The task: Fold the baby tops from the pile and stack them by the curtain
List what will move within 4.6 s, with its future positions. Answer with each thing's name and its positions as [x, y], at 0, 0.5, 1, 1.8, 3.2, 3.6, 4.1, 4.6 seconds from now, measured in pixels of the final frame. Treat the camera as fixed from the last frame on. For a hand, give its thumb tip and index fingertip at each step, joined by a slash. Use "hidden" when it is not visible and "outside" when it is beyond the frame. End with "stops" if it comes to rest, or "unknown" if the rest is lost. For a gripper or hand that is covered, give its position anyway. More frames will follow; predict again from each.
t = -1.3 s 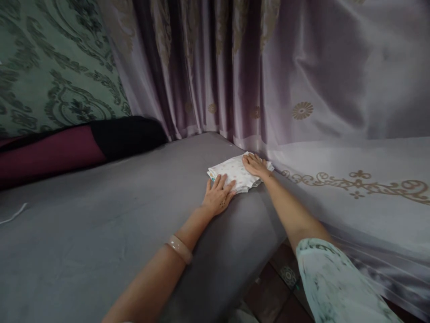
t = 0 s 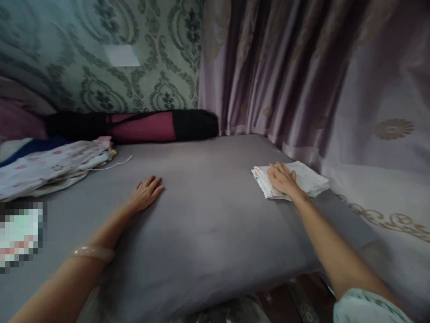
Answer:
pink heart-print long-sleeved baby top: [54, 164] [54, 164] [54, 164] hidden [128, 149] [157, 158] [175, 163] [192, 182]
left hand: [162, 187]/[161, 179] [145, 185]/[143, 178] [144, 184]/[142, 178] unknown
right hand: [271, 171]/[271, 166] [259, 177]/[258, 170] [217, 174]/[217, 168] unknown

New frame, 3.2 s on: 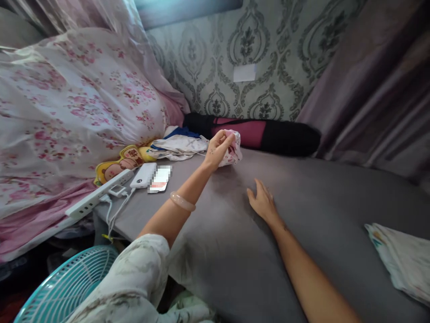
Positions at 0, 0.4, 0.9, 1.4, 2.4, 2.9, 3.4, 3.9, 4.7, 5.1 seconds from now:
pink heart-print long-sleeved baby top: [230, 149] [251, 164] [267, 175] [275, 200] [287, 201] [281, 188] [257, 189] [254, 203] [279, 158] [276, 145]
left hand: [235, 134]/[231, 141] [270, 141]/[262, 147] [253, 145]/[249, 152] [274, 170]/[272, 175] [269, 199]/[267, 193] [253, 173]/[251, 168] [235, 152]/[235, 149] [234, 170]/[231, 170] [250, 109]/[243, 113] [250, 105]/[244, 107]
right hand: [250, 189]/[254, 179] [263, 175]/[259, 169] [307, 163]/[300, 165] [290, 184]/[283, 177] [306, 176]/[298, 176] [313, 169]/[303, 170] [302, 167]/[289, 165] [297, 192]/[291, 189] [369, 112]/[362, 121] [360, 106]/[351, 106]

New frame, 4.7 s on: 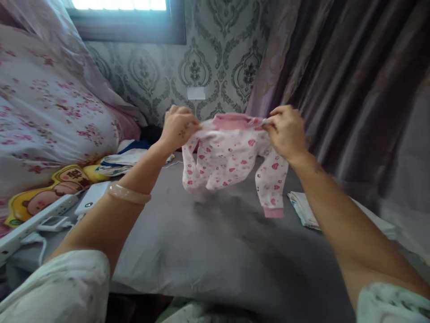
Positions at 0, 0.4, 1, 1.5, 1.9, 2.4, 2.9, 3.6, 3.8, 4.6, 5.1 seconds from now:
pink heart-print long-sleeved baby top: [228, 157] [225, 148] [227, 156] [225, 152] [223, 155] [219, 206] [216, 214] [211, 196] [211, 198] [213, 186] [217, 184]
left hand: [201, 123]/[196, 125] [201, 120]/[197, 121] [200, 120]/[199, 123] [199, 124]/[201, 125] [192, 120]/[193, 121] [195, 156]/[195, 159] [199, 175]/[201, 175] [200, 164]/[199, 165] [200, 165]/[200, 166] [234, 180]/[236, 180] [241, 177]/[242, 173]
right hand: [262, 124]/[262, 129] [260, 121]/[258, 121] [256, 120]/[255, 125] [253, 121]/[255, 129] [259, 122]/[260, 129] [243, 159]/[248, 164] [237, 177]/[239, 179] [231, 167]/[234, 168] [231, 167]/[234, 168] [260, 198]/[265, 200] [276, 179]/[278, 178]

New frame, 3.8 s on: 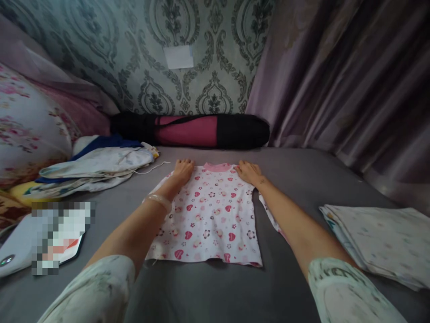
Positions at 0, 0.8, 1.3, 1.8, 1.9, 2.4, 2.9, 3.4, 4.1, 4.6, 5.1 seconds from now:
pink heart-print long-sleeved baby top: [210, 212] [210, 210] [217, 210] [214, 209] [214, 209] [213, 210] [213, 210] [213, 210] [201, 217] [199, 215] [206, 210]
left hand: [192, 166]/[193, 166] [241, 187]/[243, 186] [249, 181]/[250, 175] [252, 184]/[250, 175] [253, 184]/[251, 175] [255, 185]/[252, 176] [254, 186]/[251, 176] [254, 184]/[249, 173] [151, 235]/[151, 222] [137, 223]/[140, 225] [106, 157]/[108, 155]
right hand: [235, 166]/[239, 166] [279, 212]/[286, 216] [299, 182]/[301, 181] [307, 180]/[310, 179] [309, 177]/[312, 174] [298, 176]/[296, 172] [257, 176]/[258, 172] [285, 184]/[289, 180] [217, 175]/[224, 167] [208, 172]/[209, 168] [185, 171]/[186, 169]

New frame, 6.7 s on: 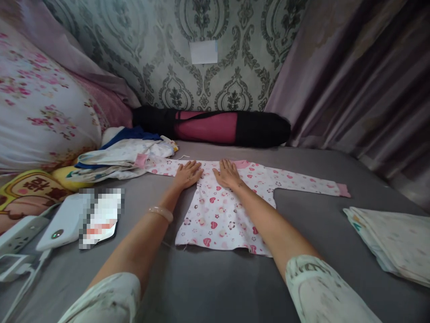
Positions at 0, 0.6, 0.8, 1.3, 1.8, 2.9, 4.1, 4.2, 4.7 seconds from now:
pink heart-print long-sleeved baby top: [228, 205] [228, 205] [228, 205] [228, 205] [232, 203] [245, 213] [235, 209] [234, 209] [233, 204]
left hand: [202, 170]/[200, 163] [202, 171]/[201, 163] [201, 170]/[200, 163] [235, 195]/[231, 188] [289, 262]/[277, 255] [221, 222]/[218, 216] [183, 230]/[179, 226] [187, 221]/[183, 218] [219, 198]/[221, 190]
right hand: [214, 168]/[221, 160] [243, 169]/[249, 161] [245, 173]/[251, 165] [273, 181]/[266, 177] [273, 188]/[265, 188] [284, 186]/[274, 181] [281, 239]/[300, 253] [278, 233]/[296, 245] [225, 206]/[223, 191]

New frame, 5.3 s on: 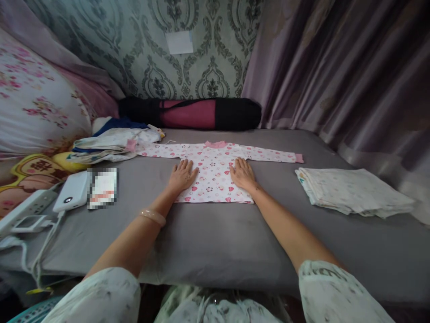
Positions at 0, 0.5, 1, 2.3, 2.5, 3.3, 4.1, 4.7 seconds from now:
left hand: [197, 169]/[192, 162] [194, 180]/[193, 170] [183, 193]/[183, 178] [229, 190]/[222, 176] [231, 192]/[223, 176] [207, 178]/[201, 167] [210, 179]/[197, 169] [219, 170]/[213, 173]
right hand: [231, 167]/[236, 159] [230, 181]/[231, 170] [239, 208]/[230, 196] [224, 166]/[223, 161] [219, 157]/[221, 152] [207, 152]/[209, 145] [203, 144]/[204, 141] [249, 149]/[247, 147]

